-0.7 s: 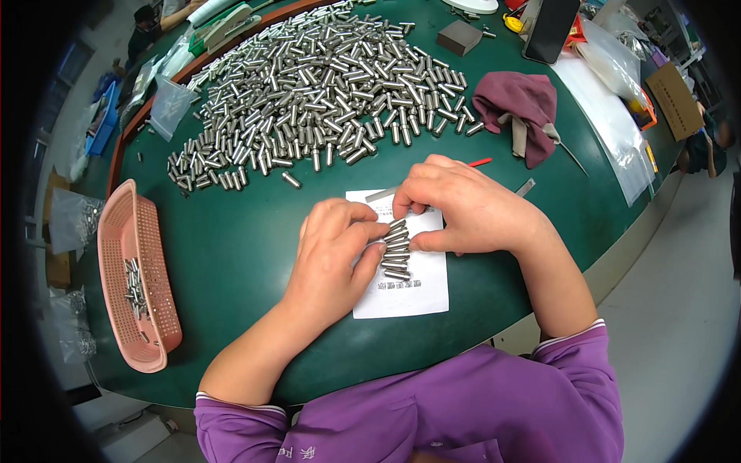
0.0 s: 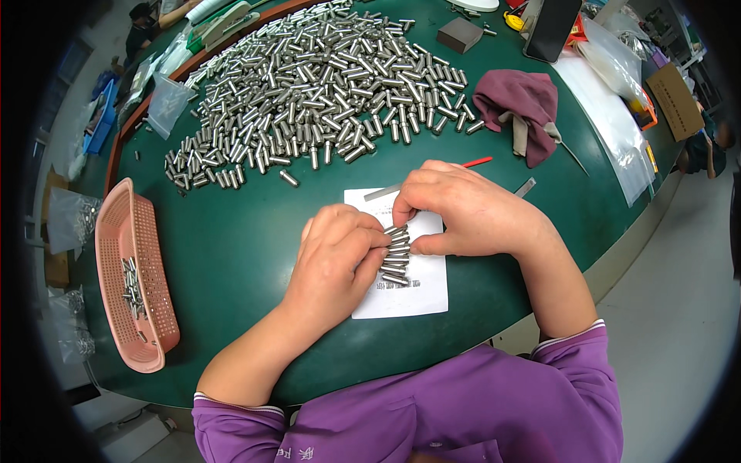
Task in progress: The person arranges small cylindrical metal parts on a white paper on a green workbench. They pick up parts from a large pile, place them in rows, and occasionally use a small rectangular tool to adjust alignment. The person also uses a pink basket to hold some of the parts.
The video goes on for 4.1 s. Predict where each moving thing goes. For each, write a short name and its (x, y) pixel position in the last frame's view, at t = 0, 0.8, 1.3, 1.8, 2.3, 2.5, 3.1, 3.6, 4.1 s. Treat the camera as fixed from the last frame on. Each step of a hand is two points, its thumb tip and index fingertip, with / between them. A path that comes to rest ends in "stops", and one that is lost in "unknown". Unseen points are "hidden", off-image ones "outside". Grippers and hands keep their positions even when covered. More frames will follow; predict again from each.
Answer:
row of small metal cylinders: (396, 255) (395, 265) (392, 280) (383, 294) (383, 290) (386, 283) (402, 261) (405, 261) (390, 265)
left hand: (379, 251)/(383, 244) (374, 338)/(378, 286) (370, 342)/(358, 298) (372, 334)/(355, 292) (364, 321)/(356, 290) (373, 314)/(368, 280) (392, 285)/(386, 258) (394, 282)/(391, 252) (386, 278)/(379, 253)
right hand: (421, 243)/(409, 221) (420, 254)/(396, 235) (418, 277)/(394, 256) (412, 292)/(388, 275) (421, 286)/(394, 263) (425, 281)/(390, 256) (416, 279)/(404, 252) (428, 275)/(405, 248) (416, 268)/(400, 244)

